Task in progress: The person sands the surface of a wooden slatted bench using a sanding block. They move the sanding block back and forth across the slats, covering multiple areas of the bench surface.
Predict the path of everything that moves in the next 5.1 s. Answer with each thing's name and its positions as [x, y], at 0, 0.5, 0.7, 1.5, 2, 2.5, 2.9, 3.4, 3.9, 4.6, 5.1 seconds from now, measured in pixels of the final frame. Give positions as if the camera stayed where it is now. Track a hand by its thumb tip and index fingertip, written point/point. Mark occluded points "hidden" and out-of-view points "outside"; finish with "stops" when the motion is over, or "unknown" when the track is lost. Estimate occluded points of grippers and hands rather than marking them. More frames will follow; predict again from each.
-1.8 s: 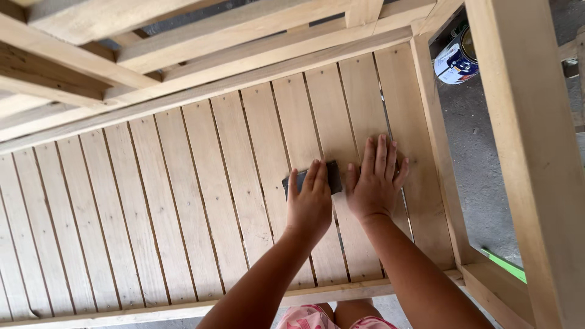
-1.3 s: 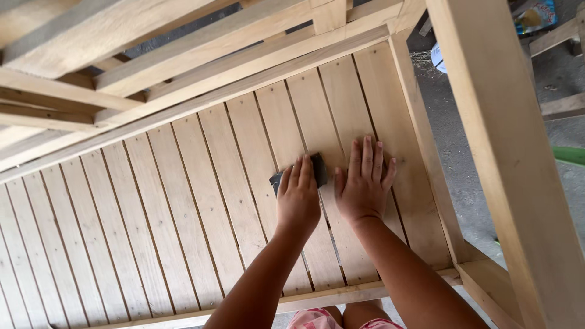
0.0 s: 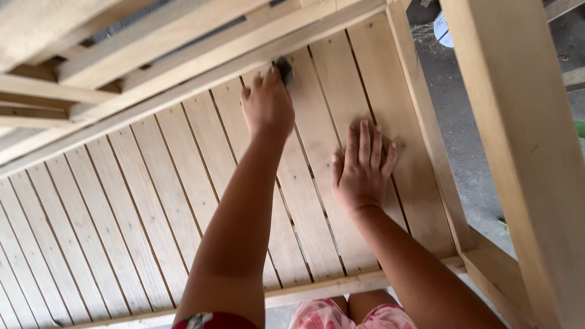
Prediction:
dark gray sanding block: [271, 80] [315, 222] [298, 154] [329, 264] [321, 257] [272, 133] [286, 206] [285, 212] [268, 173] [249, 121] [290, 239]
left hand: [282, 89]/[276, 68] [327, 231]/[325, 203] [308, 168]/[305, 142] [342, 274]/[342, 244] [334, 267]/[333, 237] [283, 140]/[278, 116] [296, 214]/[291, 191] [295, 221]/[289, 194] [284, 177]/[277, 150] [257, 122]/[252, 96] [300, 251]/[299, 224]
right hand: [336, 158]/[355, 127] [348, 154]/[355, 122] [348, 153]/[355, 122] [347, 151]/[355, 120] [347, 152]/[355, 122] [353, 151]/[361, 120] [325, 151]/[349, 117] [321, 155]/[342, 119] stops

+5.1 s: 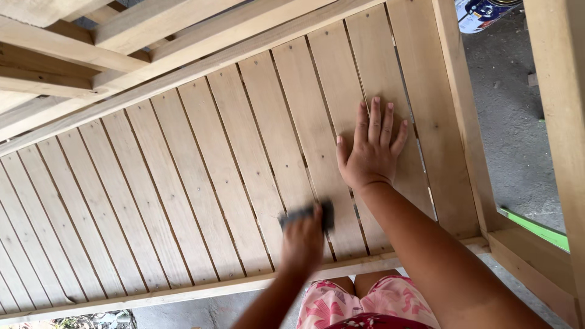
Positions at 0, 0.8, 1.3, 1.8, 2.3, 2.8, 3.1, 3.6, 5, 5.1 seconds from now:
dark gray sanding block: [307, 220] [308, 226] [312, 231] [279, 221] [271, 156] [257, 122] [257, 125] [249, 109] [289, 233] [282, 206]
left hand: [317, 232]/[317, 206] [318, 235]/[316, 209] [327, 244]/[321, 218] [292, 227]/[284, 203] [280, 174]/[277, 150] [270, 134]/[261, 113] [268, 131]/[259, 107] [259, 117]/[251, 94] [297, 243]/[294, 216] [296, 223]/[291, 198]
right hand: [341, 138]/[366, 103] [340, 137]/[365, 101] [340, 137]/[367, 100] [341, 123]/[361, 87] [310, 135]/[331, 95] [310, 136]/[330, 98] [308, 138]/[329, 99] [307, 139]/[328, 100] [307, 132]/[327, 91] [308, 132]/[328, 91]

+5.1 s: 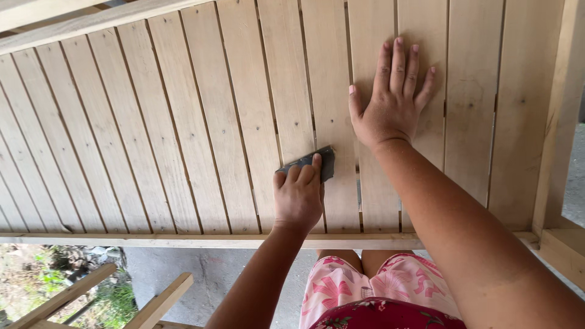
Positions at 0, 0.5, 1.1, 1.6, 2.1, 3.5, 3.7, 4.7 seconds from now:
dark gray sanding block: [305, 168] [305, 139] [280, 169] [292, 175] [277, 118] [273, 81] [275, 116] [277, 170]
left hand: [316, 189]/[316, 162] [315, 151]/[313, 125] [301, 178]/[290, 146] [299, 164]/[285, 156] [283, 99]/[277, 96] [279, 59]/[273, 59] [280, 88]/[277, 87] [287, 157]/[289, 151]
right hand: [354, 89]/[390, 42] [357, 88]/[393, 42] [364, 88]/[401, 42] [370, 89]/[406, 44] [370, 91]/[406, 47] [349, 87]/[390, 49] [347, 88]/[389, 49] [343, 84]/[387, 46]

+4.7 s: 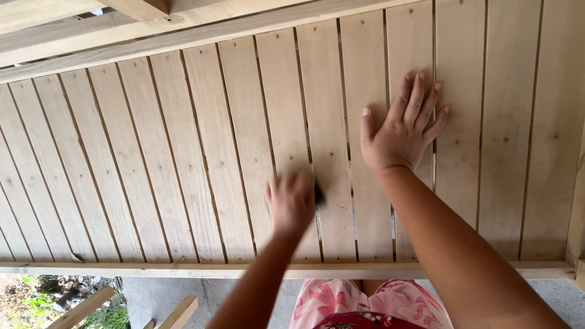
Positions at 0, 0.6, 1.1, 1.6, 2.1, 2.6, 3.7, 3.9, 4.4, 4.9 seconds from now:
dark gray sanding block: [298, 194] [298, 253] [298, 250] [272, 168] [264, 78] [264, 72] [270, 167] [269, 174] [267, 176] [265, 164]
left hand: [309, 181]/[310, 175] [316, 242]/[317, 240] [321, 247]/[316, 246] [283, 152]/[248, 132] [267, 60]/[224, 46] [266, 56]/[215, 53] [281, 153]/[253, 131] [283, 160]/[261, 135] [286, 167]/[275, 139] [279, 153]/[268, 126]

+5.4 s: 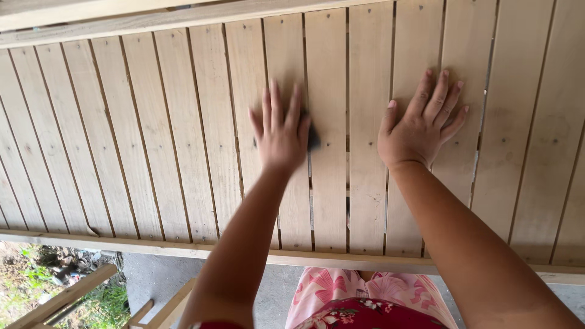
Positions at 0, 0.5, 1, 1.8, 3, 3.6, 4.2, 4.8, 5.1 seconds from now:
dark gray sanding block: [288, 135] [290, 211] [282, 120] hidden [253, 70] [252, 69] [257, 116] [254, 120] [255, 143]
left hand: [307, 121]/[296, 92] [309, 199]/[301, 171] [300, 105]/[293, 74] unknown
right hand: [394, 105]/[432, 73] [390, 106]/[428, 74] [395, 107]/[432, 76] [291, 106]/[296, 77] [312, 106]/[319, 74] stops

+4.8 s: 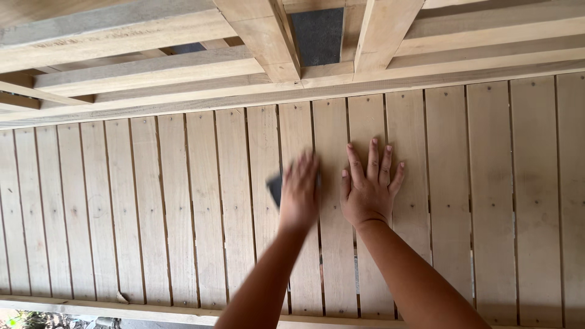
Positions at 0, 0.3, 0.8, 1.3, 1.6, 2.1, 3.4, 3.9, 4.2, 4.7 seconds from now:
dark gray sanding block: [292, 186] [293, 207] [295, 260] [299, 267] [297, 261] [297, 279] [284, 232] [264, 206] [305, 155] [292, 173]
left hand: [316, 180]/[315, 157] [316, 198]/[316, 178] [319, 261]/[321, 235] [316, 267]/[323, 244] [318, 265]/[322, 239] [315, 284]/[320, 258] [305, 231]/[304, 206] [241, 206]/[243, 193] [216, 191]/[194, 180] [218, 193]/[196, 180]
right hand: [346, 171]/[350, 144] [345, 172]/[350, 145] [347, 169]/[351, 142] [348, 167]/[352, 140] [348, 167]/[352, 139] [347, 167]/[352, 140] [353, 163]/[360, 136] [289, 239]/[285, 193] [301, 180]/[299, 151] [287, 196]/[280, 171]

